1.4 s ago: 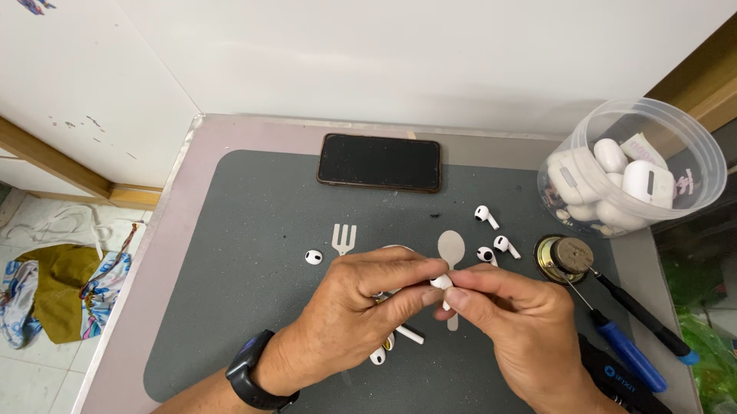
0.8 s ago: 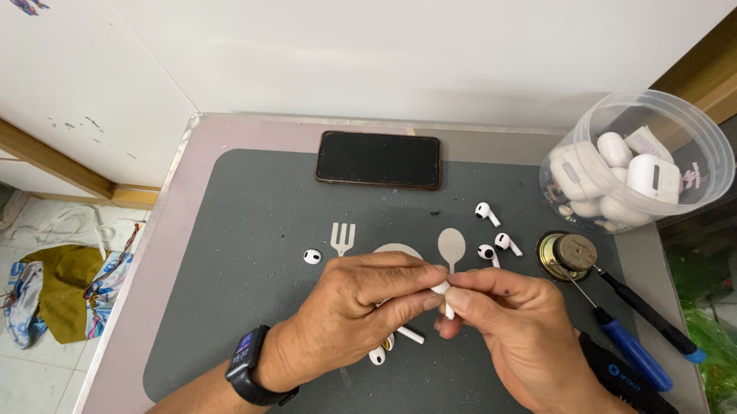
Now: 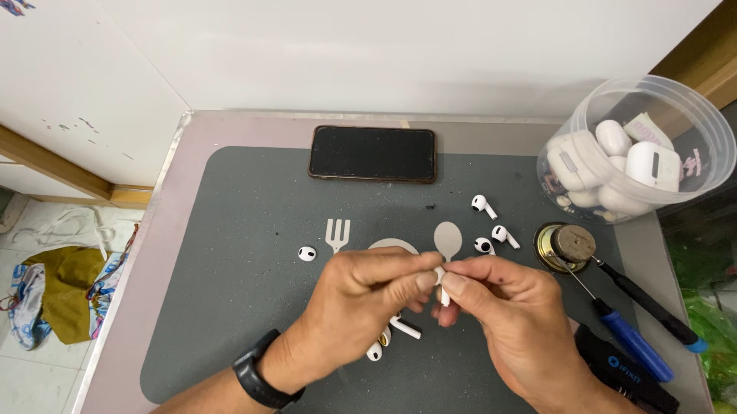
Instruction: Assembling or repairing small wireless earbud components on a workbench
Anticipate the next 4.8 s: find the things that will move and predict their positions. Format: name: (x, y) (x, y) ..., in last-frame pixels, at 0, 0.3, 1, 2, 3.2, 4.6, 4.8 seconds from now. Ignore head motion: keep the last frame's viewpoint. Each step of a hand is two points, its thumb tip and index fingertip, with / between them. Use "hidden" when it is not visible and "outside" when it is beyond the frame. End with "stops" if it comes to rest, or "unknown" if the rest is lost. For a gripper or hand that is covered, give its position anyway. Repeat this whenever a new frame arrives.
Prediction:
white earbud body with stem: (444, 290) (441, 290) (448, 295) (453, 295) (460, 277) (448, 265) (450, 264)
white earbud cap shell: (439, 274) (434, 274) (434, 278) (440, 280) (428, 260) (415, 250) (415, 250)
left hand: (432, 283)/(445, 265) (429, 272)/(444, 261) (432, 293)/(443, 267) (433, 298)/(447, 269) (416, 261)/(438, 241) (289, 258)/(308, 232) (310, 256)/(298, 267)
right hand: (452, 283)/(442, 275) (443, 286)/(440, 275) (453, 286)/(442, 280) (459, 287)/(446, 284) (470, 269)/(454, 263) (452, 265)/(453, 250) (455, 266)/(454, 249)

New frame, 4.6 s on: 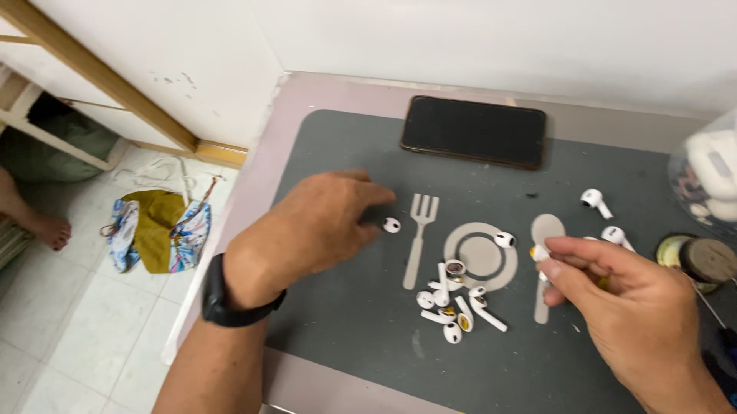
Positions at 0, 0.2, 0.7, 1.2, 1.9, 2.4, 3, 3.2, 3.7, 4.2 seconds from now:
white earbud body with stem: (540, 260) (541, 259) (547, 259) (546, 278) (541, 287) (543, 287) (554, 301) (555, 292) (569, 290) (544, 283)
white earbud cap shell: (391, 225) (396, 228) (447, 238) (538, 257) (566, 272) (562, 272) (581, 285) (574, 272) (565, 272) (536, 276)
left hand: (370, 228)/(390, 204) (388, 228)/(375, 237) (380, 233)/(389, 247) (533, 268)/(544, 259) (553, 284)/(565, 261) (544, 282)/(561, 264) (550, 294)/(575, 269) (548, 283)/(560, 264) (572, 289)/(568, 284) (538, 259)/(532, 272)
right hand: (546, 260)/(547, 244) (548, 262)/(548, 244) (559, 265)/(549, 247) (561, 288)/(555, 263) (553, 290)/(544, 265) (553, 290)/(547, 266) (561, 290)/(543, 283) (563, 284)/(550, 283) (562, 274)/(548, 278) (527, 292)/(527, 271)

